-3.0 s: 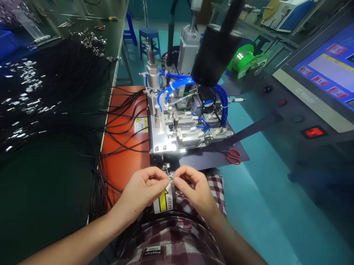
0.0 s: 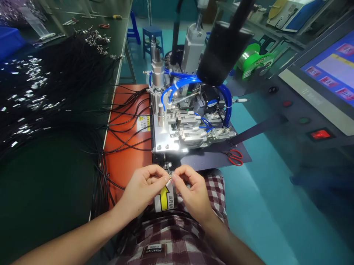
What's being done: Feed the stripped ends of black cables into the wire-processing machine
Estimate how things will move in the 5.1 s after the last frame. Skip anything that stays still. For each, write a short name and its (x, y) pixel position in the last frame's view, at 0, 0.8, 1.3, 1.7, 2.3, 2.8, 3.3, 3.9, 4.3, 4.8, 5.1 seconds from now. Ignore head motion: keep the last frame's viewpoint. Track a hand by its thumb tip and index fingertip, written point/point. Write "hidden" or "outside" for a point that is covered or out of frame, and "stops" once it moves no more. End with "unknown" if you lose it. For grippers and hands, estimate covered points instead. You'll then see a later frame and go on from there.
black cable with stripped end: (115, 184) (116, 176) (118, 175) (119, 175) (119, 176) (118, 179) stops
left hand: (171, 177)/(169, 183) (159, 169)/(168, 168) (158, 170)/(169, 166) (159, 170)/(169, 165) (167, 172)/(170, 169) (170, 178)/(171, 182) (171, 174)/(170, 179) (170, 174)/(169, 180) stops
right hand: (173, 175)/(174, 182) (173, 163)/(176, 169) (172, 161)/(175, 167) (172, 161)/(175, 168) (176, 167)/(177, 173) (175, 175)/(175, 180) (169, 181)/(172, 187) (171, 174)/(173, 177) stops

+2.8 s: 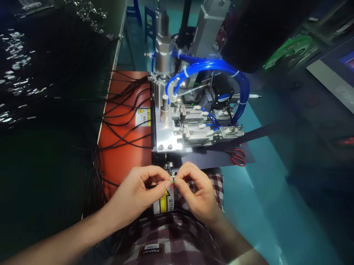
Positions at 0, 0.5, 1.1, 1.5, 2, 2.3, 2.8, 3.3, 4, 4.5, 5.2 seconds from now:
black cable with stripped end: (111, 183) (110, 183) (111, 183) (110, 183) (110, 183) (110, 184) (110, 184) (110, 185) (113, 182) (115, 176) (115, 176)
left hand: (173, 182)/(173, 187) (173, 178)/(171, 183) (172, 178)/(170, 183) (172, 177)/(170, 184) (173, 176)/(169, 185) (174, 177)/(169, 185) (173, 178)/(170, 186) (174, 178)/(171, 187) (167, 175)/(172, 176) (161, 172)/(172, 165) (159, 171)/(171, 164)
right hand: (177, 179)/(178, 185) (171, 185)/(173, 192) (173, 177)/(175, 181) (173, 178)/(175, 182) (173, 176)/(173, 180) (173, 175)/(174, 181) (174, 176)/(175, 182) (173, 176)/(174, 181) (177, 170)/(179, 176) (175, 161)/(176, 166) (177, 162)/(177, 166)

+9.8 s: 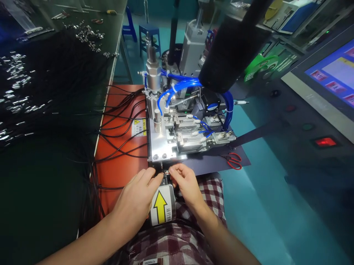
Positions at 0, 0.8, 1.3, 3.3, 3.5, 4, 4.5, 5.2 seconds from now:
black cable with stripped end: (109, 188) (109, 189) (111, 188) (111, 166) stops
right hand: (169, 168)/(171, 174) (170, 167)/(171, 175) (170, 166)/(171, 174) (174, 205)/(174, 180) (158, 203)/(160, 193) unknown

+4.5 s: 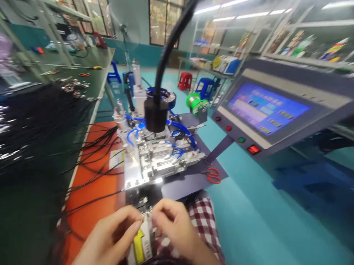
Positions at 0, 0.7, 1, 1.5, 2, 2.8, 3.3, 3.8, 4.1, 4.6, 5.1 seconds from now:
black cable with stripped end: (77, 237) (72, 241) (70, 247) (70, 250) (70, 251) (71, 252) (70, 255) (70, 256) (71, 256) (73, 254) (74, 254)
left hand: (148, 227)/(142, 234) (145, 222)/(142, 231) (144, 224)/(140, 233) (147, 225)/(140, 232) (147, 222)/(140, 230) (147, 218)/(148, 226) (145, 214)/(147, 218) (146, 212)/(145, 221) (147, 218)/(147, 220) stops
right hand: (151, 216)/(151, 226) (152, 210)/(155, 219) (148, 219)/(152, 224) (148, 220)/(152, 230) (149, 219)/(151, 224) (147, 224)/(151, 229) (146, 221)/(147, 227) (150, 220)/(149, 223) (153, 215)/(152, 216) (152, 218)/(153, 221) (155, 221)/(150, 225)

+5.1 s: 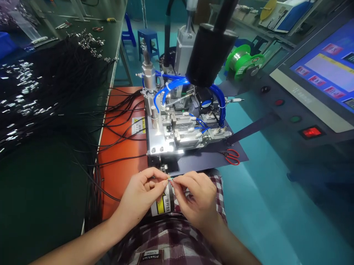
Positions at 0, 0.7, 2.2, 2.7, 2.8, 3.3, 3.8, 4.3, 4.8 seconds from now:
black cable with stripped end: (109, 195) (110, 195) (109, 190) (111, 190) (111, 189) (111, 189) (110, 190) (112, 184) (114, 174)
left hand: (172, 181)/(169, 182) (172, 182)/(170, 182) (169, 185)/(168, 187) (171, 184)/(169, 188) (172, 183)/(170, 188) (171, 182)/(168, 187) (174, 181)/(169, 185) (168, 179)/(166, 186) (159, 173)/(162, 173)
right hand: (177, 184)/(173, 186) (172, 182)/(172, 184) (172, 182)/(173, 187) (170, 181)/(173, 185) (173, 177)/(173, 183) (172, 182)/(173, 187) (170, 182)/(174, 189) (170, 180)/(174, 187) (169, 168)/(173, 174)

